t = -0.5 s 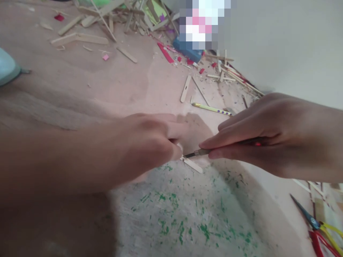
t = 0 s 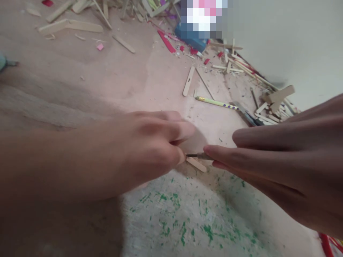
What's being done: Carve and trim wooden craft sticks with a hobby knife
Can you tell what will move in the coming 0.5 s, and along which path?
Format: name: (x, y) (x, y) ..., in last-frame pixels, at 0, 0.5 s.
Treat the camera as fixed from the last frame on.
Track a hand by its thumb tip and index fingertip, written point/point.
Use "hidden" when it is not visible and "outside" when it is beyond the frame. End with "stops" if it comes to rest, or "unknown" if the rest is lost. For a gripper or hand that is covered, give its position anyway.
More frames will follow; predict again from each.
hobby knife with dark handle: (219, 152) (212, 157)
left hand: (168, 142)/(163, 177) (150, 144)/(163, 171)

